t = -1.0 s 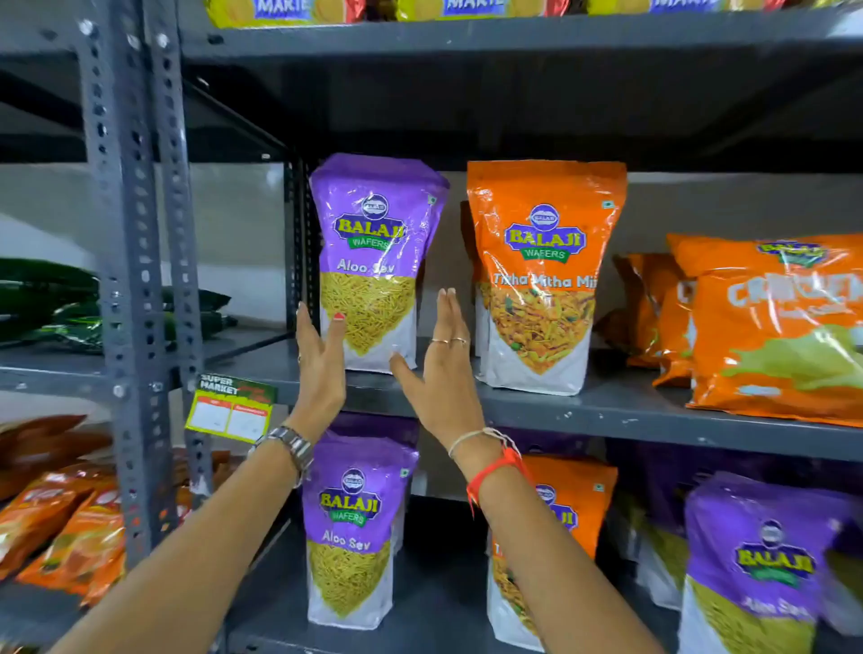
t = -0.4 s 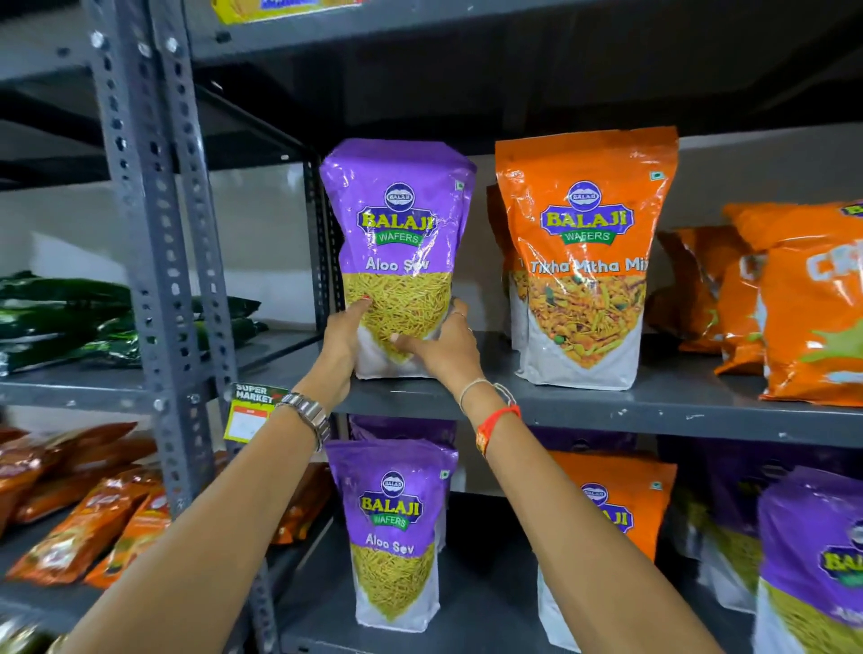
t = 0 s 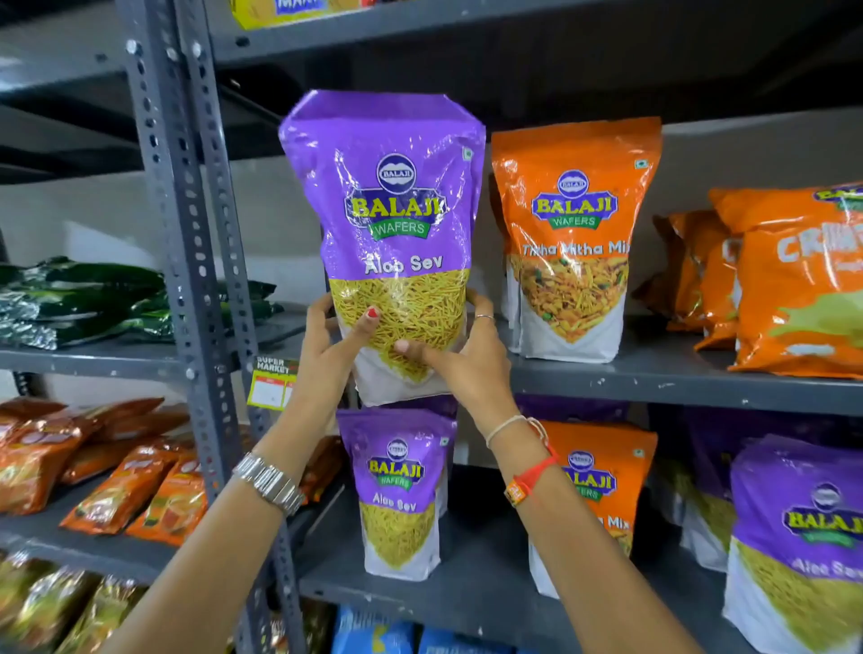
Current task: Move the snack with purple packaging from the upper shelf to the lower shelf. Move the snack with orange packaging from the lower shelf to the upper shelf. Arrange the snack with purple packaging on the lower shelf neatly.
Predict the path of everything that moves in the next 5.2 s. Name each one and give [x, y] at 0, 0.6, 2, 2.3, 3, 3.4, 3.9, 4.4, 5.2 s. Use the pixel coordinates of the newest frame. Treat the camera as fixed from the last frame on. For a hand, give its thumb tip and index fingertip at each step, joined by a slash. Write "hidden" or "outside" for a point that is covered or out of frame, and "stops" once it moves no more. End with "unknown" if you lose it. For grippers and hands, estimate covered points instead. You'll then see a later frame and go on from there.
purple Balaji Aloo Sev pouch: [396, 252] [432, 497] [461, 498] stops
orange Balaji Tikha Mitha Mix pouch: [591, 508] [591, 508] [579, 501] [580, 502] [561, 467] [465, 280] [396, 230] [392, 249] [398, 320]
left hand: [378, 313]/[356, 294] [443, 593]/[410, 568] [559, 534]/[522, 511] [560, 529]/[544, 521] [534, 508]/[523, 492] [434, 317]/[437, 322] [373, 239]/[372, 256] [368, 269]/[338, 278] [430, 534]/[424, 534]
right hand: [390, 344]/[451, 291] [454, 613]/[480, 529] [572, 554]/[633, 535] [579, 566]/[612, 539] [557, 566]/[596, 526] [460, 371]/[512, 335] [383, 277]/[427, 262] [396, 298]/[440, 275] [458, 518]/[507, 499]

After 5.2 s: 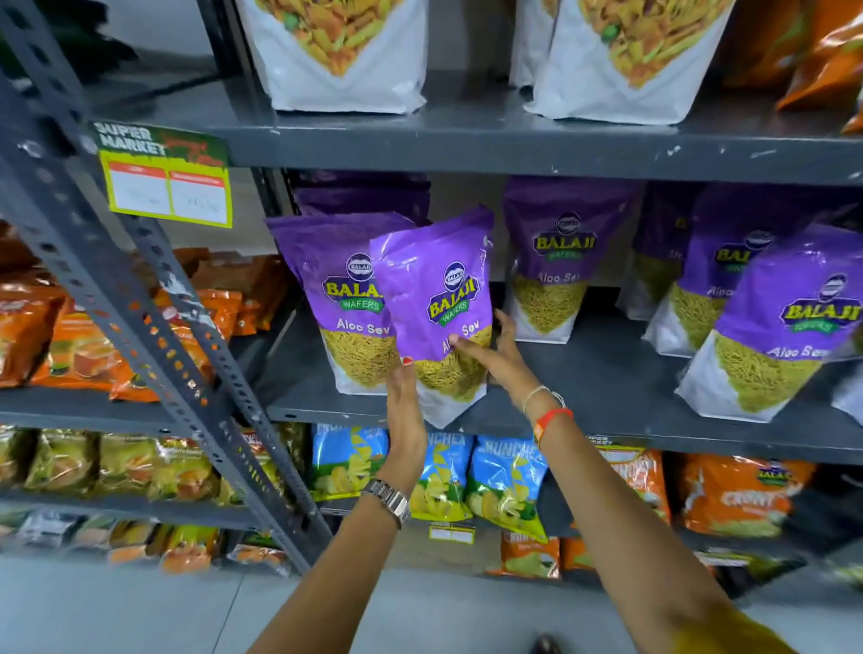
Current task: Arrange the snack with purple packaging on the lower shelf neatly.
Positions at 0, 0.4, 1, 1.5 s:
purple Balaji Aloo Sev pouch: [444, 318] [467, 312] [572, 310] [572, 311]
left hand: [413, 356]/[401, 355] [456, 348]/[430, 334] [544, 323]/[539, 331] [532, 333]/[521, 323]
right hand: [443, 337]/[490, 311] [472, 336]/[488, 316] [567, 336]/[588, 339] [560, 343]/[600, 332]

